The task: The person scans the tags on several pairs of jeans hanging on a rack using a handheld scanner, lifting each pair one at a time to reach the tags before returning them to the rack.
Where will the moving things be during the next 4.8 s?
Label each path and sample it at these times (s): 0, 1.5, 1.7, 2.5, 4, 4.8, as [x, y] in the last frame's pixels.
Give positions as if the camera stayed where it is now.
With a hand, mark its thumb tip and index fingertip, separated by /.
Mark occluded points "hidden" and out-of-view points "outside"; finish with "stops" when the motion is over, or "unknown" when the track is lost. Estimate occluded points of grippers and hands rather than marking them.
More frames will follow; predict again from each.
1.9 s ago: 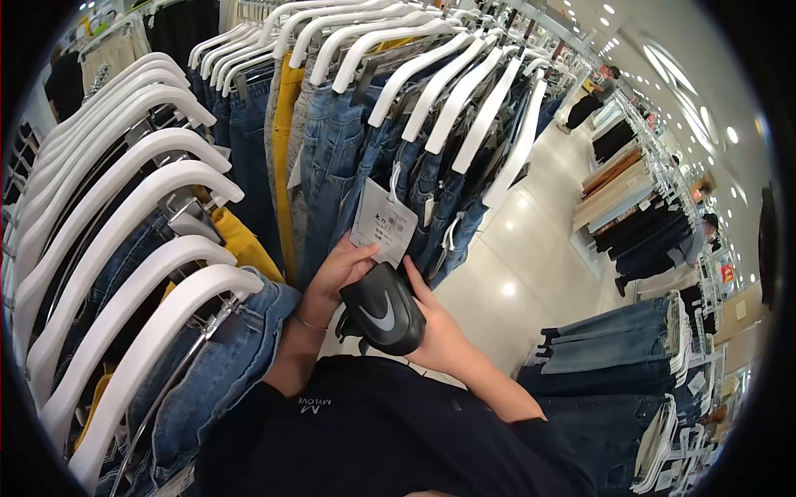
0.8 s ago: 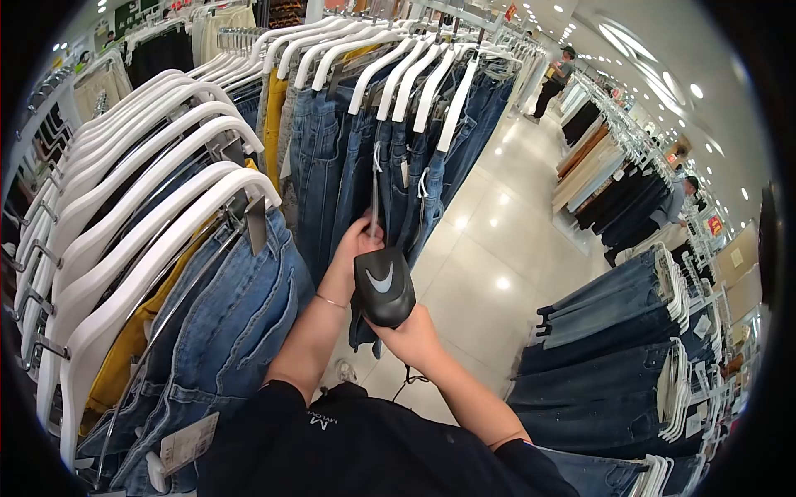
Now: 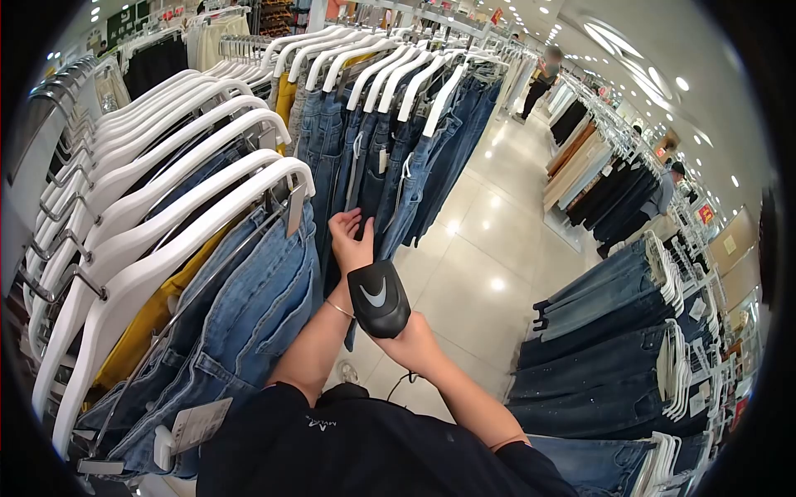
black handheld barcode scanner: [379, 299] [403, 306] [403, 306] [383, 249] [379, 245] [378, 228]
dark jeans with brown tag and security clip on hanger: [373, 199] [385, 226] [382, 234] [359, 296] [360, 307] [359, 279]
left hand: [370, 219]/[353, 217] [396, 165]/[385, 150] [395, 168]/[374, 157] [396, 180]/[361, 166] [389, 195]/[364, 169] [380, 163]/[375, 149]
right hand: [371, 335]/[378, 312] [394, 340]/[398, 325] [393, 340]/[399, 322] [357, 272]/[366, 273] [356, 274]/[369, 259] [375, 264]/[383, 224]

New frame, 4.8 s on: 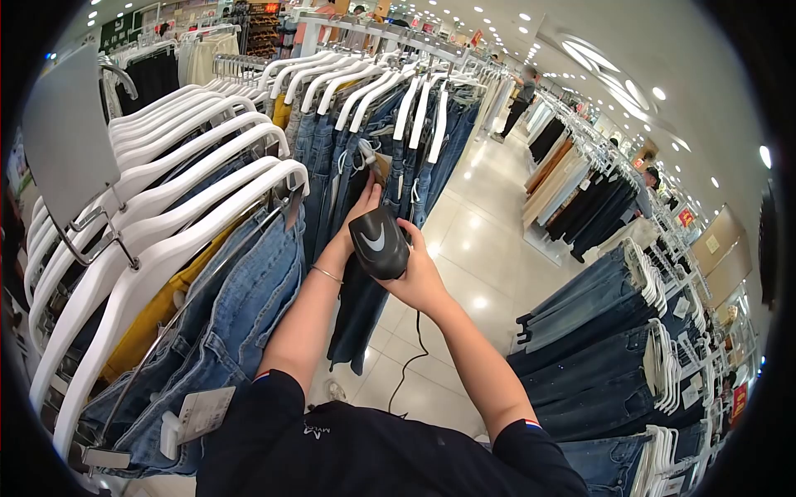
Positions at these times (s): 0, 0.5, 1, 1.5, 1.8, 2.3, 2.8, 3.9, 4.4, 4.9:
black handheld barcode scanner: [379, 244] [384, 237] [390, 235] [419, 238] [438, 239] [460, 236] [447, 277] [428, 250] [436, 243] [459, 247]
dark jeans with brown tag and security clip on hanger: [361, 292] [356, 282] [364, 268] [369, 233] [362, 224] stops
dark blue jeans with brown tag on hanger: [405, 193] [405, 193] [405, 193] [405, 193] [405, 193] [425, 278] [435, 287] [416, 285] [410, 275] [401, 225]
left hand: [377, 183]/[370, 170] [393, 186]/[374, 158] [389, 182]/[391, 173] [354, 196]/[353, 172] [377, 224]/[382, 209] [417, 238]/[401, 216] [422, 247]/[410, 225] [400, 238]/[398, 224] [388, 226]/[396, 226] [366, 270]/[364, 275]
right hand: [377, 277]/[384, 240] [383, 269]/[389, 241] [388, 264]/[397, 226] [416, 264]/[422, 246] [430, 267]/[431, 262] [451, 258]/[446, 265] [427, 296]/[430, 297] [414, 275]/[422, 255] [420, 269]/[425, 259] [445, 271]/[448, 273]

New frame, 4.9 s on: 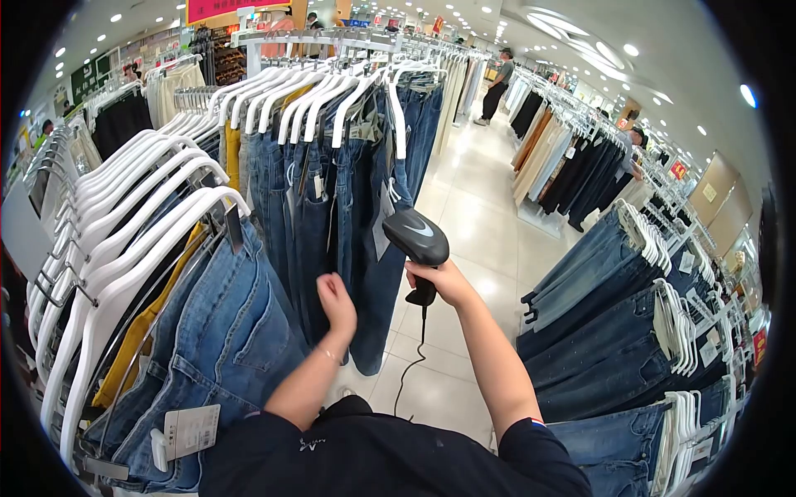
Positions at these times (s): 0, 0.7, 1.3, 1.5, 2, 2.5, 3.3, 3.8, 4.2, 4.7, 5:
black handheld barcode scanner: [417, 239] [427, 235] [442, 256] [428, 269] [426, 260] [471, 328] [495, 253] [529, 240] [545, 211] [510, 165] [474, 148]
light blue jeans with white tag on hanger: [383, 267] [383, 267] [387, 268] [389, 273] [394, 263] [370, 219] [361, 202] stops
left hand: [336, 275]/[337, 281] [367, 222]/[353, 215] [396, 238]/[386, 219] [404, 240]/[391, 219] [407, 236]/[394, 214] [390, 328]/[382, 314] [364, 325]/[351, 323] [420, 232]/[414, 221] [408, 172]/[394, 159] [419, 178]/[411, 178] [430, 171]/[422, 170]
right hand: [405, 266]/[411, 267] [415, 262]/[420, 266] [423, 278]/[426, 279] [410, 297]/[413, 292] [414, 287]/[415, 277] [463, 351]/[465, 343] [488, 268]/[490, 265] [522, 249]/[522, 249] [540, 217]/[539, 217] [508, 172]/[506, 172] [477, 156]/[473, 154]

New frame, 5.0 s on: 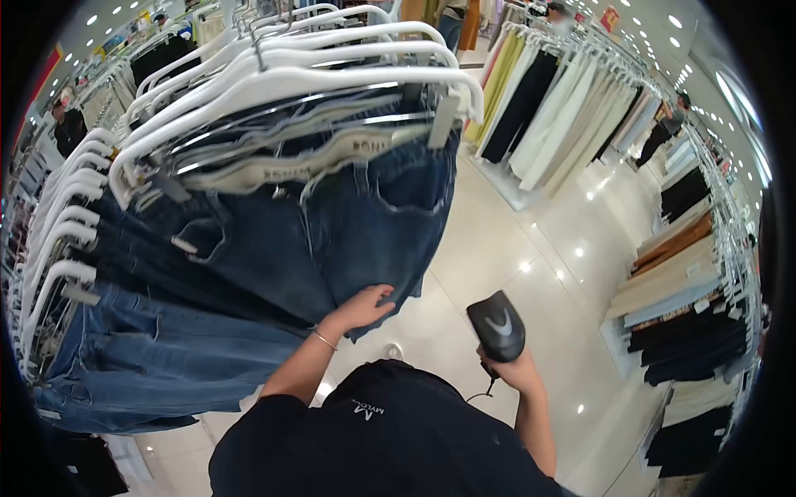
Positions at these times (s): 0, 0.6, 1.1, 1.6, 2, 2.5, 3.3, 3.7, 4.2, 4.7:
black handheld barcode scanner: [496, 328] [444, 228] [443, 196] [432, 200] [424, 206] [411, 197] [419, 192] [420, 190] [433, 223] [441, 217]
dark indigo jeans on white hanger: [311, 236] [311, 236] [311, 236] [311, 236] [311, 236] [332, 254] [376, 239] [454, 247] [537, 275] [560, 278]
left hand: [392, 306]/[391, 289] [414, 272]/[413, 265] [413, 256]/[404, 245] [388, 261]/[377, 262] [321, 162]/[304, 160] [295, 98]/[264, 157] [264, 47]/[267, 84] [532, 151]/[453, 179] [662, 229]/[607, 253] [652, 232]/[606, 254]
right hand: [478, 356]/[485, 339] [455, 251]/[439, 219] [464, 203]/[429, 189] [452, 200]/[416, 201] [438, 197]/[402, 203] [424, 184]/[402, 198] [434, 180]/[408, 199] [435, 180]/[411, 201] [459, 213]/[445, 225] [463, 206]/[445, 221]

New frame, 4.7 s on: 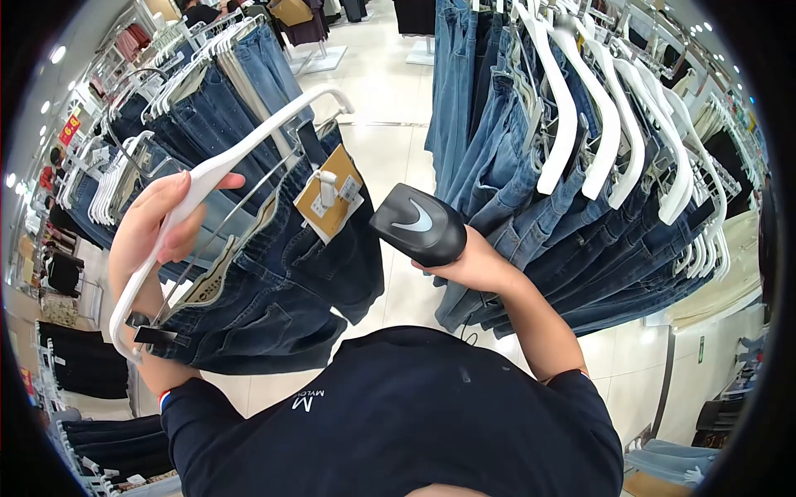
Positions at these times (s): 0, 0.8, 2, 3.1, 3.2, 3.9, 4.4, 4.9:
black handheld barcode scanner: [419, 226] [436, 283] [501, 323] [509, 326] [509, 326] [469, 367] [416, 389] [359, 321]
dark indigo jeans on white hanger: [274, 273] [305, 253] [448, 192] [437, 261] stops
blue jeans with cream waist label on white hanger: [498, 186] [498, 186] [498, 186] [498, 190] [504, 189] [321, 310] [235, 426] [224, 428]
left hand: [183, 167]/[232, 176] [214, 77]/[283, 87] [500, 7]/[501, 33] [541, 18]/[510, 33] [549, 36]/[513, 54] [75, 364]/[110, 351] [91, 444]/[115, 413] [87, 464]/[102, 432]
right hand: [417, 266]/[417, 238] [444, 321]/[434, 288] [507, 353]/[502, 327] [515, 355]/[509, 330] [516, 354]/[508, 329] [479, 393]/[470, 372] [415, 422]/[409, 385] [345, 361]/[333, 321]

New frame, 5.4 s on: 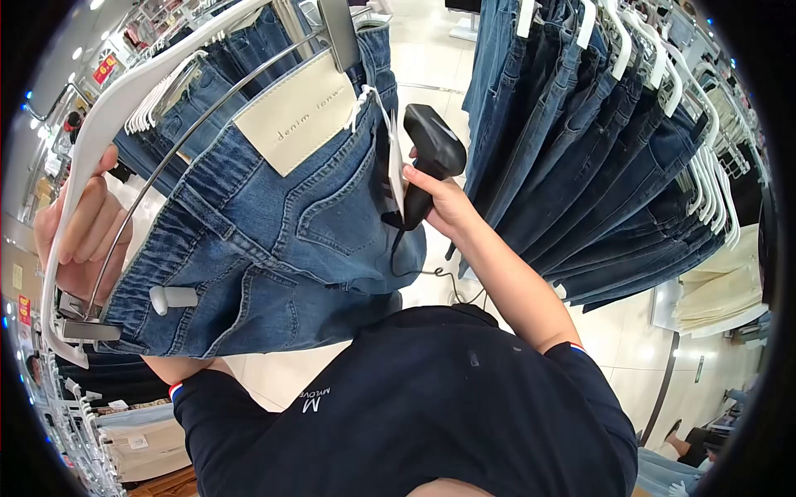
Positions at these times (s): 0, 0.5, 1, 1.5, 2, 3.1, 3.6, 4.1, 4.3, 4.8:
black handheld barcode scanner: [432, 149] [529, 174] [372, 272] [424, 209] [445, 202] [556, 160] [608, 185] [611, 193] [613, 193] [602, 216]
blue jeans with cream waist label on white hanger: [267, 236] [273, 244] [259, 238] [266, 228] [274, 242] [409, 236] [517, 154] [568, 93] [555, 99] [546, 112]
left hand: [63, 194]/[114, 148] [85, 177]/[139, 144] [74, 183]/[124, 144] [82, 179]/[131, 138] [91, 177]/[144, 141] [379, 59]/[425, 92] [579, 14]/[584, 36] outside outside outside
right hand: [406, 171]/[410, 156] [464, 191]/[479, 174] [392, 249]/[383, 242] [407, 246]/[413, 227] [434, 235]/[444, 232] [551, 187]/[560, 161] [602, 212]/[606, 187] [611, 218]/[613, 190] [613, 216]/[614, 188] [603, 238]/[599, 201]

